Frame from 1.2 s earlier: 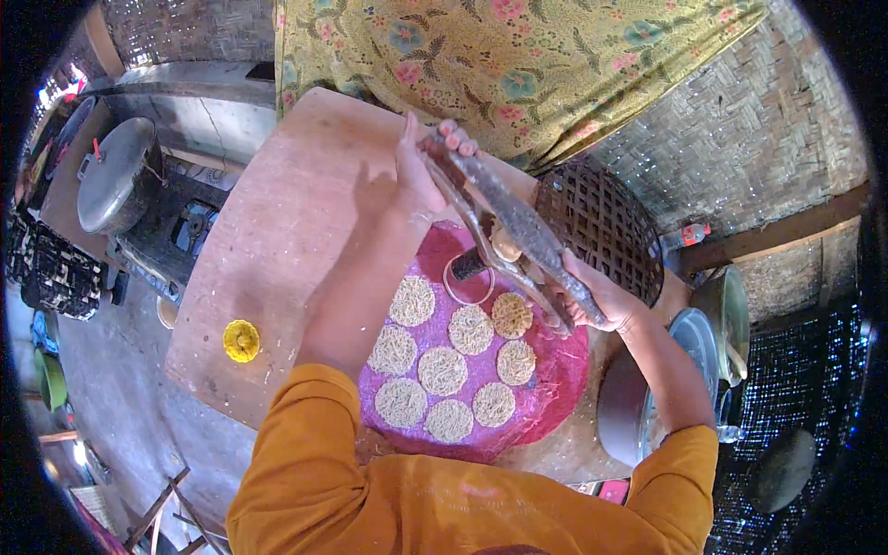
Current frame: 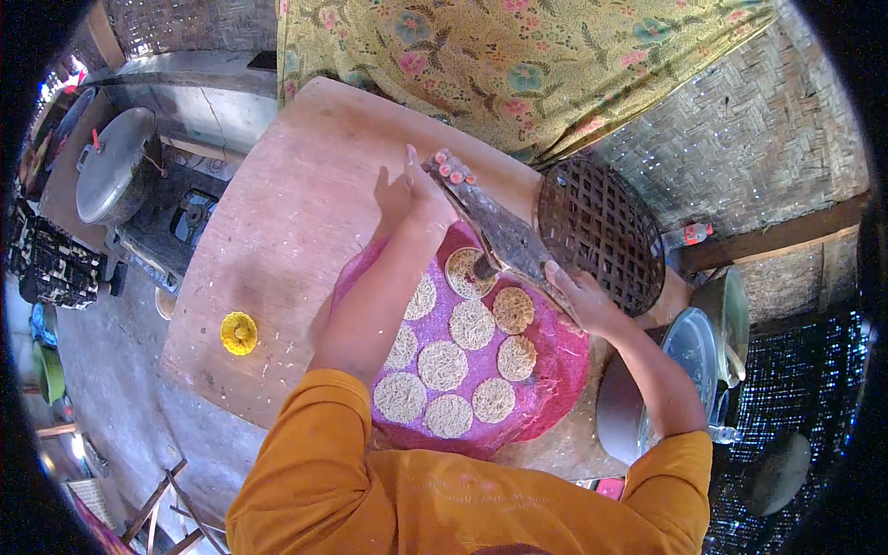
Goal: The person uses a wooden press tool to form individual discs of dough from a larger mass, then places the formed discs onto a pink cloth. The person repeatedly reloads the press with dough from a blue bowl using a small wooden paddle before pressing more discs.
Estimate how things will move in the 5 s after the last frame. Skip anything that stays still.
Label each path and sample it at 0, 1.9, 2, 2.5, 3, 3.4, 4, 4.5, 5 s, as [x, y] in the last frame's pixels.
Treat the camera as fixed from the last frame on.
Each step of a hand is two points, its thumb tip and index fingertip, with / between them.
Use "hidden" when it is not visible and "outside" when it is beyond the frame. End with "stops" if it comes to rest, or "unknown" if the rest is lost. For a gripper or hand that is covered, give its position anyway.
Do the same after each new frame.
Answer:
wooden dough press: [502, 239] [235, 467] [236, 474] [242, 500] [274, 543] [449, 336] [606, 272] [607, 279] [607, 279]
white ring mold: [470, 273] [473, 271] [471, 269] [470, 265] [573, 340] [581, 356] stops
left hand: [408, 143]/[435, 161] [92, 465]/[173, 486] unknown
right hand: [547, 266]/[551, 302] [502, 259]/[505, 255] [491, 262]/[498, 259] [494, 255]/[498, 253] [596, 324]/[599, 322] [489, 412]/[489, 371] [576, 307]/[585, 304] [537, 348]/[538, 348] [553, 324]/[553, 321]

